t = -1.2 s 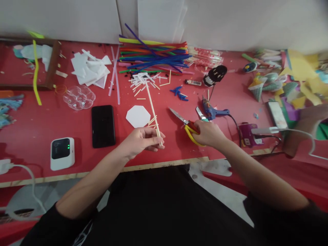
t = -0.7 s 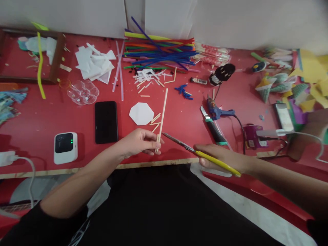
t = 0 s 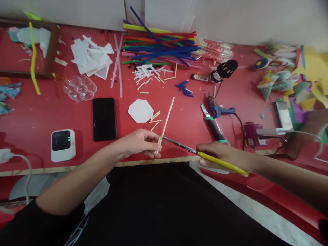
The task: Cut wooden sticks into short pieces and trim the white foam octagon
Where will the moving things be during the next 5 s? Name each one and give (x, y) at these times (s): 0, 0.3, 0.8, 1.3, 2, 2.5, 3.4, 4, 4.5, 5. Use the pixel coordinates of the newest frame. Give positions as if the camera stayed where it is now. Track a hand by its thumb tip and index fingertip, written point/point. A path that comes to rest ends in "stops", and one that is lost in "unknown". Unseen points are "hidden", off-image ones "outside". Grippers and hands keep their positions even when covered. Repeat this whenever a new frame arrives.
scissors with yellow and red handles: (200, 154) (200, 154) (201, 153) (199, 154) (192, 138) (179, 144) (184, 149) (182, 147) (185, 145) (188, 121)
long wooden stick: (166, 124) (165, 124) (166, 124) (166, 124) (176, 108) (173, 105) (184, 110) (176, 104) (178, 101) (179, 99)
short wooden stick piece: (158, 144) (157, 145) (157, 145) (157, 145) (157, 121) (161, 130) stops
left hand: (165, 151)/(162, 148) (164, 151)/(162, 149) (163, 150)/(162, 149) (163, 150)/(162, 149) (158, 128)/(156, 127) (153, 124)/(155, 121) (158, 130)/(151, 137) (156, 120)/(156, 128) (158, 120)/(157, 126) (155, 117)/(156, 125)
right hand: (197, 164)/(208, 162) (197, 165)/(208, 162) (198, 165)/(210, 160) (194, 165)/(208, 164) (184, 143)/(197, 149) (170, 148)/(183, 153) (177, 151)/(187, 152) (173, 150)/(187, 153) (178, 148)/(190, 148) (189, 130)/(194, 125)

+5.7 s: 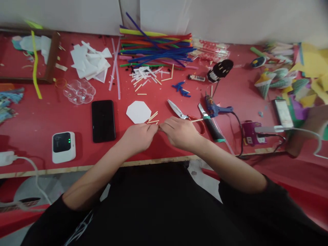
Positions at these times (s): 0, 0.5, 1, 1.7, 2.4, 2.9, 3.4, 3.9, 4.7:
long wooden stick: (182, 123) (178, 124) (177, 127) (172, 126) (169, 118) (171, 115) (175, 125) (165, 116) (165, 133)
short wooden stick piece: (155, 130) (155, 130) (155, 130) (155, 130) (155, 130) (153, 132) (157, 146) hidden hidden
left hand: (151, 132)/(152, 133) (150, 132)/(150, 133) (152, 132)/(151, 134) (157, 127)/(156, 133) (147, 126)/(149, 118) (160, 134)/(155, 129) (162, 146)/(161, 136) (162, 143)/(162, 136) (157, 136)/(163, 125)
right hand: (166, 129)/(162, 130) (165, 129)/(160, 131) (167, 131)/(161, 132) (164, 125)/(157, 127) (157, 129)/(156, 131) (161, 133)/(158, 136) (166, 143)/(157, 143) (172, 144)/(155, 138) (164, 135)/(158, 135)

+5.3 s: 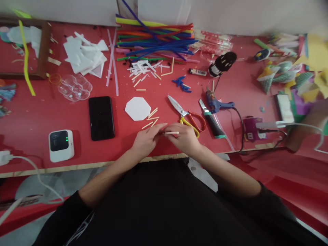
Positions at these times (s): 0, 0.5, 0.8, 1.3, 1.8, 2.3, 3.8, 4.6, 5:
scissors with yellow and red handles: (186, 115) (186, 115) (186, 115) (184, 119) (195, 146) (194, 149) (198, 143) (190, 143) (187, 145)
long wooden stick: (170, 133) (170, 137) (169, 129) (160, 114) (153, 124) (155, 125) (173, 118) (174, 110) (169, 112)
short wooden stick piece: hidden hidden hidden hidden (150, 140) (150, 140) (151, 121) hidden hidden
left hand: (159, 132)/(165, 125) (159, 133)/(165, 130) (161, 132)/(164, 133) (164, 132)/(160, 129) (153, 146)/(150, 140) (152, 144)/(156, 129) (153, 129)/(155, 123) (160, 124)/(160, 124) (158, 124)/(158, 130)
right hand: (165, 131)/(163, 135) (166, 134)/(163, 136) (177, 128)/(173, 127) (190, 128)/(191, 121) (193, 155)/(204, 158) (194, 159)/(205, 160) (191, 151)/(206, 155) (183, 147)/(198, 152) (181, 149)/(194, 152)

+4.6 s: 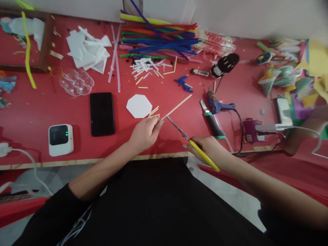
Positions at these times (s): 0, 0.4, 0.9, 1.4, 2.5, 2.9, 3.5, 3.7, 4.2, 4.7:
scissors with yellow and red handles: (191, 141) (187, 143) (192, 146) (189, 145) (193, 113) stops
long wooden stick: (175, 108) (170, 110) (175, 110) (173, 109) (168, 124) (166, 124) (164, 122) (164, 121) (168, 111) (162, 115)
left hand: (161, 122)/(161, 122) (159, 122)/(158, 128) (160, 123)/(157, 134) (158, 120)/(156, 131) (159, 127)/(160, 128) (154, 129)/(157, 128) (152, 131)/(155, 129) (155, 128)/(156, 127) (151, 109)/(155, 117) (148, 120)/(148, 118)
right hand: (183, 146)/(197, 151) (181, 147)/(193, 151) (184, 148)/(196, 152) (181, 147)/(193, 152) (174, 125)/(165, 124) (172, 126)/(164, 127) (171, 128)/(166, 129) (170, 125)/(167, 127) (165, 113)/(161, 110) (156, 119)/(156, 124)

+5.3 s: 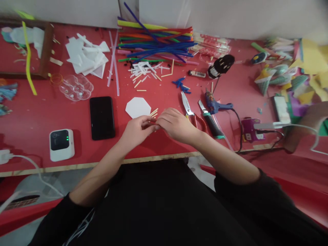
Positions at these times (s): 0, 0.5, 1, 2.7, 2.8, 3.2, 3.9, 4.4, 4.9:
scissors with yellow and red handles: (191, 115) (191, 115) (191, 115) (197, 128) (201, 138) (198, 147) stops
long wooden stick: (164, 123) (167, 128) (162, 132) (159, 128) (156, 128) (156, 136) stops
short wooden stick piece: hidden hidden hidden (158, 137) (154, 137) (153, 144) stops
left hand: (159, 127)/(155, 122) (157, 131)/(161, 130) (153, 132)/(159, 129) (163, 140)/(158, 122) (161, 141)/(159, 116) (159, 148)/(162, 118) (157, 149)/(161, 119) stops
right hand: (158, 125)/(157, 127) (165, 124)/(168, 114) (161, 132)/(157, 132) (199, 135)/(203, 131) (200, 144)/(207, 143) (200, 158)/(212, 159) (198, 161)/(210, 161) (197, 159)/(207, 161) (197, 160)/(210, 158)

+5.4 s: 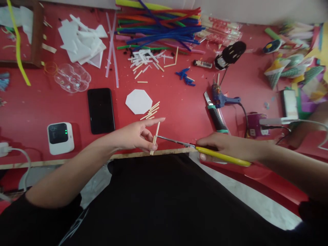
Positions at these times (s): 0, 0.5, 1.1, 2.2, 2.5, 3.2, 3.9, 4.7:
scissors with yellow and red handles: (198, 148) (194, 153) (196, 151) (196, 149) (196, 148) (195, 150) (190, 135) (181, 138)
long wooden stick: (156, 137) (156, 144) (158, 140) (157, 139) (157, 140) (158, 139) (167, 113) (161, 106)
short wooden stick piece: (153, 145) (153, 152) (155, 148) (155, 146) (155, 147) (155, 146) hidden hidden
left hand: (158, 151)/(162, 120) (158, 156)/(162, 128) (160, 152)/(163, 123) (160, 151)/(163, 123) (160, 152)/(163, 123) (160, 152)/(165, 123) (152, 122)/(154, 119) (153, 115)/(155, 116)
right hand: (198, 160)/(210, 158) (195, 163)/(205, 162) (197, 161)/(209, 159) (195, 159)/(207, 158) (195, 158)/(205, 159) (190, 160)/(207, 158) (182, 139)/(196, 144) (174, 139)/(188, 144)

